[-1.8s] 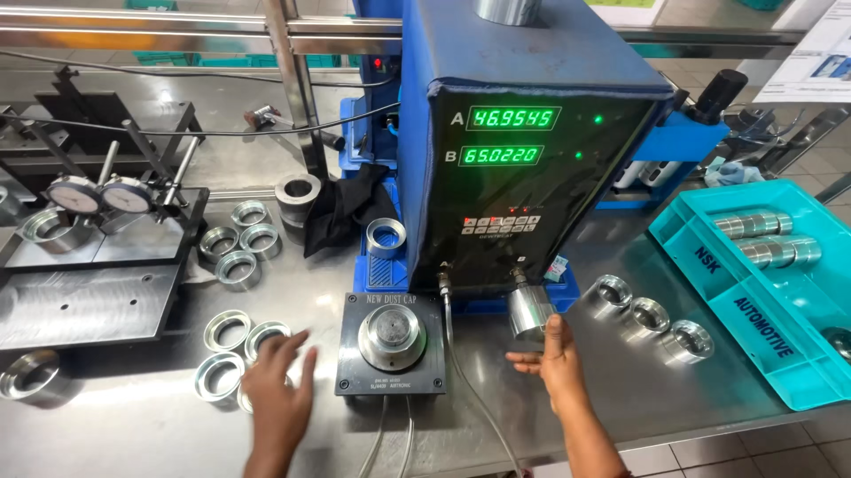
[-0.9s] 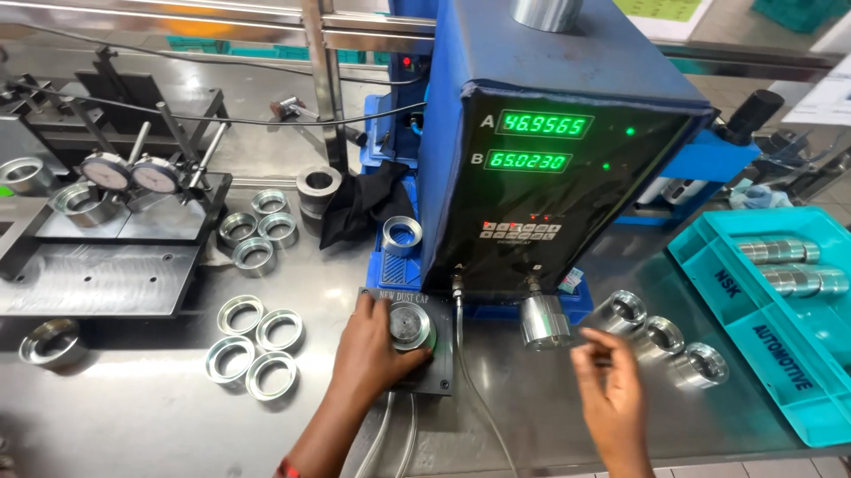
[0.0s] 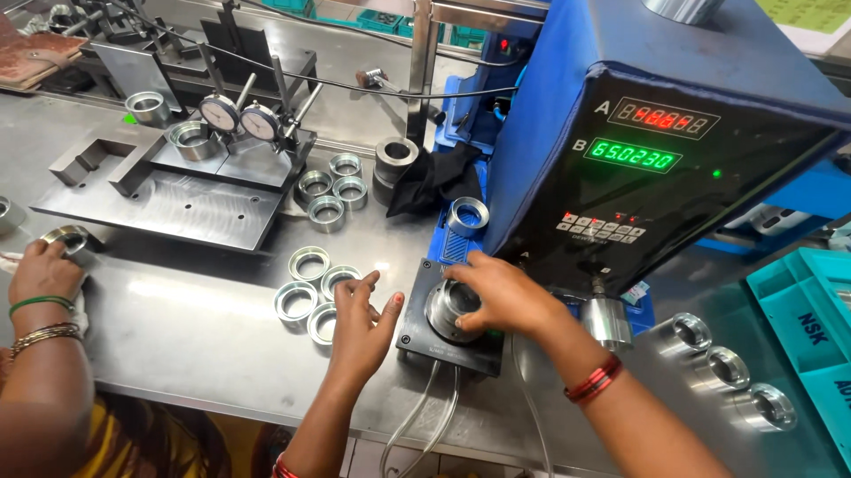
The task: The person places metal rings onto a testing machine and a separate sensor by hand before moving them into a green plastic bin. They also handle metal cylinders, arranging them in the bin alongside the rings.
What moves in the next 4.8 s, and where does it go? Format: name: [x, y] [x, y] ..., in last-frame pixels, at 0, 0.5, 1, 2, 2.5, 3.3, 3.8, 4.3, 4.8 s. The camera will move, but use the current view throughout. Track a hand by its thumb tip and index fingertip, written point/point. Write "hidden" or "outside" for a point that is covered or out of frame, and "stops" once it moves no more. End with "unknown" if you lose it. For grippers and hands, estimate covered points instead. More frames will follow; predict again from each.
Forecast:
shiny metal ring: [459, 300] [449, 305] [458, 302] [458, 302] [460, 304] [383, 291] [380, 313] [353, 309] [326, 309]
shiny metal ring: [606, 325] [606, 325] [606, 325] [599, 325] [599, 338] [469, 299] [457, 311] stops
shiny metal ring: [719, 369] [719, 369] [719, 369] [719, 369] [719, 369] [719, 369] [719, 369] [685, 408] [602, 351]
left hand: [401, 296]/[377, 274] [428, 298]/[421, 264] [380, 327]/[375, 292] [439, 383]/[419, 338] [475, 338]/[440, 282] [411, 307]/[376, 258] [398, 331]/[383, 285] [375, 319]/[345, 280] [346, 323]/[340, 290]
right hand: [462, 326]/[446, 273] [452, 335]/[448, 282] [617, 373]/[676, 347] [600, 335]/[620, 323] [587, 334]/[626, 338] [447, 320]/[475, 266] [572, 349]/[578, 333] [664, 406]/[719, 400] [570, 351]/[627, 348]

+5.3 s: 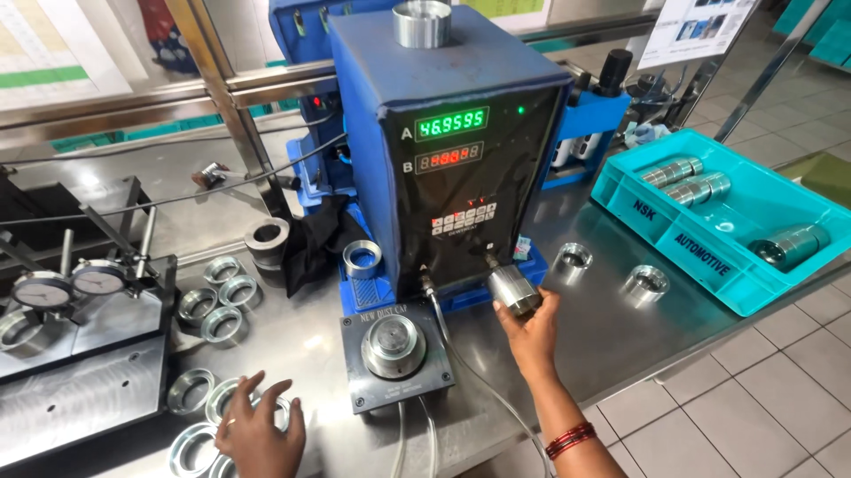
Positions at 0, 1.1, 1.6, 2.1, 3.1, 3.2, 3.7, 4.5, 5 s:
shiny metal ring: [392, 341] [392, 341] [392, 341] [392, 341] [398, 340] [396, 337] [397, 337] [305, 413] [323, 438]
shiny metal ring: [516, 292] [523, 288] hidden hidden [517, 289] [517, 289] [520, 300] [395, 332] [391, 343]
left hand: [296, 406]/[287, 387] [323, 389]/[314, 375] [314, 397]/[314, 394] [317, 401]/[311, 391] [398, 363]/[361, 303] [347, 350]/[318, 317] [426, 357]/[374, 305] [340, 416]/[290, 385] [347, 453]/[330, 408]
right hand: [498, 301]/[532, 287] [544, 303]/[538, 289] unknown

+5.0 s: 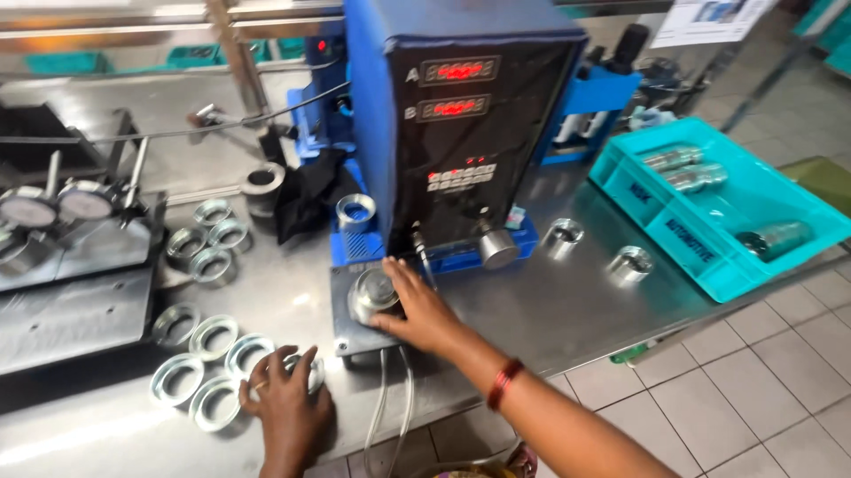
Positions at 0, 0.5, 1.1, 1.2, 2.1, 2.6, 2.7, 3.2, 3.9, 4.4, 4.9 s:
shiny metal ring: [303, 373] [276, 367] stops
shiny metal ring: [562, 238] [562, 238] [562, 238] [568, 236] [506, 261] [499, 258] stops
left hand: [326, 391]/[313, 348] [365, 302]/[333, 270] [379, 305]/[333, 265] [358, 311]/[320, 277] [330, 323]/[324, 311] [313, 324]/[308, 316] [314, 324]/[309, 316] [307, 364]/[282, 336] [306, 363]/[286, 346] stops
right hand: [375, 322]/[387, 261] [520, 317]/[542, 298] [563, 269]/[587, 245] [565, 258]/[586, 231] [482, 275]/[525, 256] [512, 260]/[512, 265] [499, 264]/[523, 250] [505, 263]/[533, 241] [491, 263]/[520, 242] [513, 255]/[514, 258] [479, 276]/[519, 242]

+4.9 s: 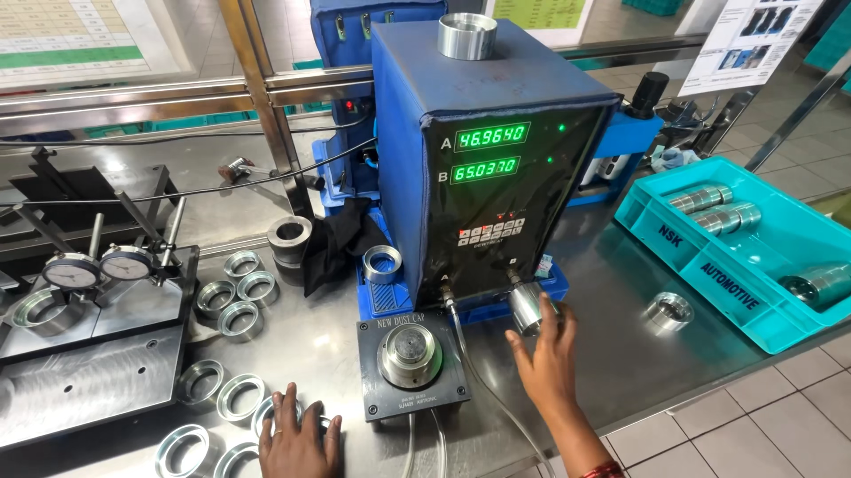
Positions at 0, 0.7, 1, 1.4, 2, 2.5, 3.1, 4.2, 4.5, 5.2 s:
left hand: [336, 421]/[316, 404] [327, 426]/[304, 397] [303, 443]/[290, 404] [283, 443]/[280, 406] [291, 436]/[282, 410] [438, 371]/[386, 318] [391, 349]/[365, 327] [354, 367]/[324, 345] [349, 374]/[330, 349] [419, 370]/[377, 330]
right hand: [514, 329]/[556, 294] [515, 330]/[556, 293] [556, 307]/[541, 315] [510, 333]/[547, 291] [515, 324]/[550, 289] [554, 339]/[551, 336] [551, 371]/[566, 354] [415, 375]/[389, 324] [407, 387]/[388, 327] [510, 343]/[574, 301]

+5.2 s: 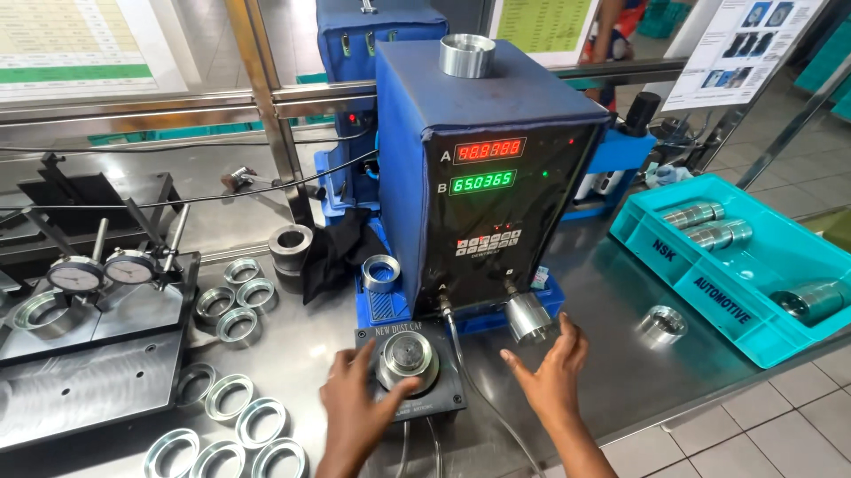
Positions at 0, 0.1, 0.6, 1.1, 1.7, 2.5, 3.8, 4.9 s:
shiny metal ring: [407, 357] [408, 356] [406, 358] [404, 359] [333, 336] [309, 424] [282, 412] [282, 412]
shiny metal ring: [528, 317] [528, 317] [528, 317] [527, 324] [416, 354] [406, 362] [408, 356] [395, 364]
left hand: [412, 381]/[372, 340] [435, 383]/[384, 328] [412, 385]/[375, 316] [413, 371]/[383, 326] [369, 347]/[326, 305] [336, 408]/[323, 384] [427, 375]/[389, 332] [329, 425]/[303, 399]
right hand: [503, 355]/[566, 315] [505, 356]/[570, 316] [512, 357]/[576, 319] [505, 340]/[551, 312] [413, 389]/[404, 325] [524, 383]/[536, 356] [526, 372]/[538, 345] [405, 391]/[381, 340]

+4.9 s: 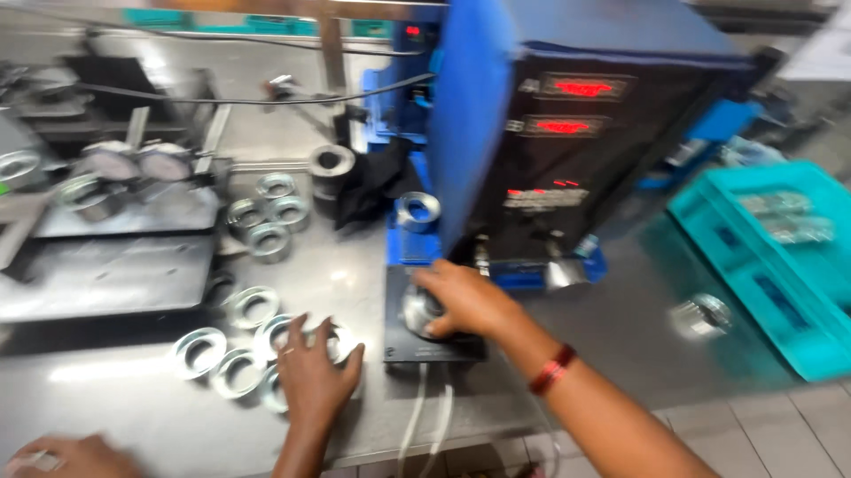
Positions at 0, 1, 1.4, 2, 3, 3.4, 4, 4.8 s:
shiny metal ring: [701, 316] [658, 346] [589, 310] [580, 289] [583, 288] [581, 290] stops
left hand: [353, 352]/[330, 322] [317, 341]/[300, 318] [359, 341]/[357, 323] [336, 343]/[333, 327] [330, 349]/[327, 336] [327, 347]/[324, 334] [324, 342]/[318, 332] [342, 334]/[341, 322]
right hand: [434, 334]/[417, 279] [638, 350]/[678, 332] [564, 320]/[610, 306] [577, 295]/[597, 297] [553, 309]/[617, 279] [579, 297]/[600, 291] [550, 310]/[620, 285] [613, 291]/[562, 302]

